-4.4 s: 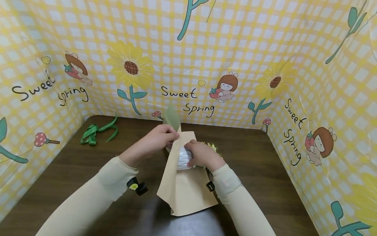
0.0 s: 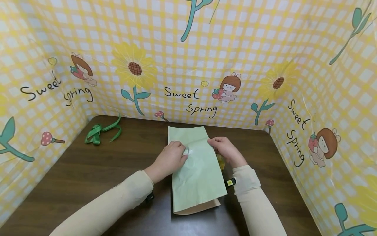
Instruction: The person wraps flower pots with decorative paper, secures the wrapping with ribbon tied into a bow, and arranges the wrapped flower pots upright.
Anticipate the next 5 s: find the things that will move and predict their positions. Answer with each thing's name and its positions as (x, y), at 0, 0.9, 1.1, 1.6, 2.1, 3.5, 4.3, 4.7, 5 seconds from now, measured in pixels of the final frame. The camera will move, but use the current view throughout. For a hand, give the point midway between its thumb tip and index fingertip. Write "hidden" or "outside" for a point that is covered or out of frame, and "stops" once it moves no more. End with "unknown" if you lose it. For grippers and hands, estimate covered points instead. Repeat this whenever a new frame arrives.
light green wrapping paper: (196, 169) (197, 169) (198, 167) (196, 163) (191, 157) (186, 149) (183, 148) (181, 149) (180, 149)
white pot with yellow flowers: (221, 162) (219, 157) (219, 153) (208, 137) (207, 136) (194, 128) stops
left hand: (180, 152) (180, 154) (180, 154) (181, 154) (179, 157) (177, 162) (174, 160) (145, 153) (142, 160)
right hand: (201, 143) (210, 144) (209, 143) (193, 148) (186, 151) (180, 149) stops

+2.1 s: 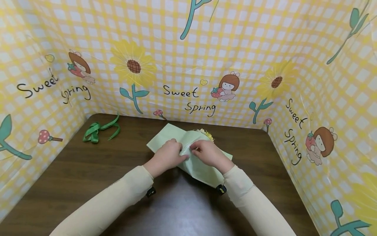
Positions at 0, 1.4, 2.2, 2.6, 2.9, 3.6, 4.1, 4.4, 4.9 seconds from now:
light green wrapping paper: (190, 155) (185, 148) (182, 146) (180, 148) (179, 148) (180, 147) (180, 149) stops
white pot with yellow flowers: (206, 134) (193, 127) (192, 128) (192, 127) (193, 127) (194, 127) (190, 126) stops
left hand: (178, 155) (176, 161) (173, 158) (144, 151) (140, 158) (141, 159) (134, 165) (135, 167) (133, 162)
right hand: (185, 150) (179, 147) (178, 148) (177, 147) (176, 147) (177, 147) (177, 148) stops

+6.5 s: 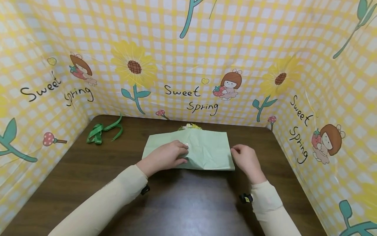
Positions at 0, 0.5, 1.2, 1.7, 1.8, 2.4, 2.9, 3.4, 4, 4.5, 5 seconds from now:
light green wrapping paper: (191, 149) (191, 149) (191, 150) (192, 150) (193, 150) (186, 145) (185, 146) (180, 150) stops
left hand: (181, 158) (181, 158) (180, 159) (182, 159) (183, 159) (183, 158) (179, 157) (166, 156) (144, 165) (143, 171) (147, 168)
right hand: (223, 148) (223, 162) (226, 169) (220, 139) (206, 137) (181, 143) (179, 147) (178, 149) (175, 154) (174, 153) (177, 152)

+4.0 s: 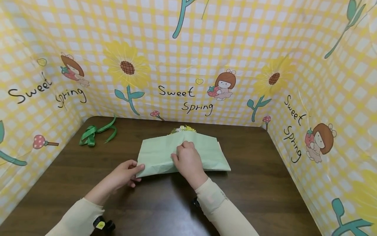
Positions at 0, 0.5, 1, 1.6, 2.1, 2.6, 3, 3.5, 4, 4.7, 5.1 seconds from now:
light green wrapping paper: (174, 151) (174, 151) (176, 151) (175, 151) (176, 149) (176, 149) (194, 149) (195, 149) (196, 149) stops
left hand: (137, 167) (137, 172) (141, 170) (141, 169) (142, 165) (142, 162) (143, 163) (147, 163) (151, 162) (160, 160) (167, 162)

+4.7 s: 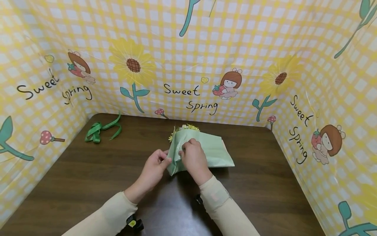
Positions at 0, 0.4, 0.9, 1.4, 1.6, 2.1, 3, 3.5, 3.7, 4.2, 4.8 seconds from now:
light green wrapping paper: (203, 147) (204, 148) (205, 148) (198, 141) (196, 138) (196, 139) (197, 139) (197, 151) stops
left hand: (164, 159) (171, 160) (174, 161) (179, 166) (180, 168) (184, 173) (180, 156) (180, 155) (180, 155) (182, 153) (182, 152)
right hand: (175, 151) (176, 150) (177, 150) (182, 149) (182, 147) (182, 149) (182, 149) (206, 150) (217, 155) (222, 154) (220, 159)

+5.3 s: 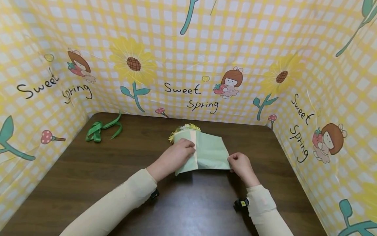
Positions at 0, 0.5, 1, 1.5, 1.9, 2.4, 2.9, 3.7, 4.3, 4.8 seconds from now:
right hand: (222, 158) (222, 157) (222, 159) (222, 156) (221, 156) (221, 157) (221, 156) (220, 147) (213, 142) (204, 141)

